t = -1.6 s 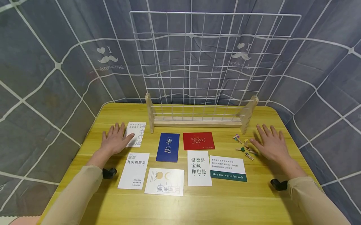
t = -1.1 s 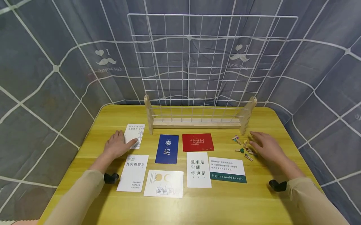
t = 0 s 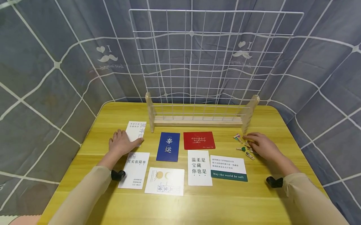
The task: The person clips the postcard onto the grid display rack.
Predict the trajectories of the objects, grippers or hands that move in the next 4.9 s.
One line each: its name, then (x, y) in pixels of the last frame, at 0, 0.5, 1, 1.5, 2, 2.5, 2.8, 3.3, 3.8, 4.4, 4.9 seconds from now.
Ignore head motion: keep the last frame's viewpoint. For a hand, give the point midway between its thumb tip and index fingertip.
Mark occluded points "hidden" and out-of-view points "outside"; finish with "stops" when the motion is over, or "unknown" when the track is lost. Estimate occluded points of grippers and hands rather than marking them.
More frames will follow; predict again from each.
white postcard with large gray vertical characters: (135, 134) (134, 134) (134, 134) (134, 133) (134, 133) (134, 133) (134, 132) (134, 132) (134, 133) (132, 134) (121, 117)
small wooden clip with yellow decoration: (245, 139) (246, 140) (249, 143) (251, 142) (252, 142) (252, 142) (252, 141) (252, 141) (252, 142) (253, 140) (266, 127)
right hand: (245, 139) (246, 141) (250, 142) (251, 142) (252, 143) (252, 143) (253, 142) (253, 142) (254, 143) (255, 142) (268, 127)

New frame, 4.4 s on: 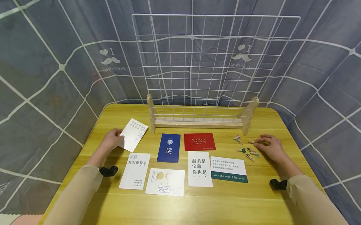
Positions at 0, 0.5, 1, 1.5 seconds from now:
white postcard with large gray vertical characters: (133, 135) (123, 118) (122, 97) (138, 78)
small wooden clip with yellow decoration: (253, 141) (266, 128) (270, 101) (233, 75)
left hand: (120, 134) (112, 123) (111, 101) (125, 81)
right hand: (255, 143) (268, 128) (272, 104) (237, 77)

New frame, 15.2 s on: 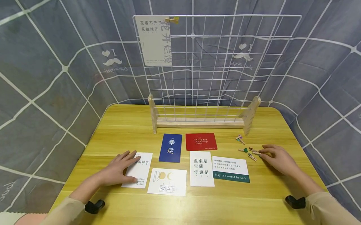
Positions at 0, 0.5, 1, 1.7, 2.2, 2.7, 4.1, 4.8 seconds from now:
white postcard with black headline 其实很简单: (137, 170) (139, 163) (140, 157) hidden hidden hidden (137, 153) (136, 152)
left hand: (137, 168) (138, 163) (139, 156) unknown

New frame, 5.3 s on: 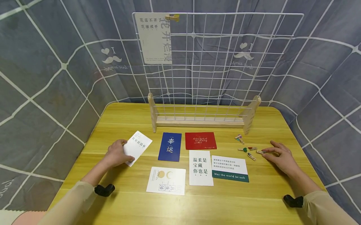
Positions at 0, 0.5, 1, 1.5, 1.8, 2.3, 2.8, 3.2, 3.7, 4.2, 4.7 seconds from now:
white postcard with black headline 其实很简单: (136, 148) (136, 148) (134, 147) (137, 141) (141, 133) (156, 119) (170, 103) (177, 88) (183, 76) (188, 64) (190, 58)
small wooden clip with green decoration: (260, 152) (260, 152) (262, 150) (268, 144) (276, 127) (260, 107) (239, 90) (229, 73) (223, 58) (223, 45) (223, 38)
left hand: (127, 151) (125, 149) (122, 146) (126, 141) (130, 135) (142, 121) (155, 105) (163, 89) (168, 76) (173, 64) (174, 58)
right hand: (262, 154) (262, 154) (264, 153) (269, 145) (277, 129) (262, 109) (241, 90) (231, 73) (226, 58) (226, 45) (227, 38)

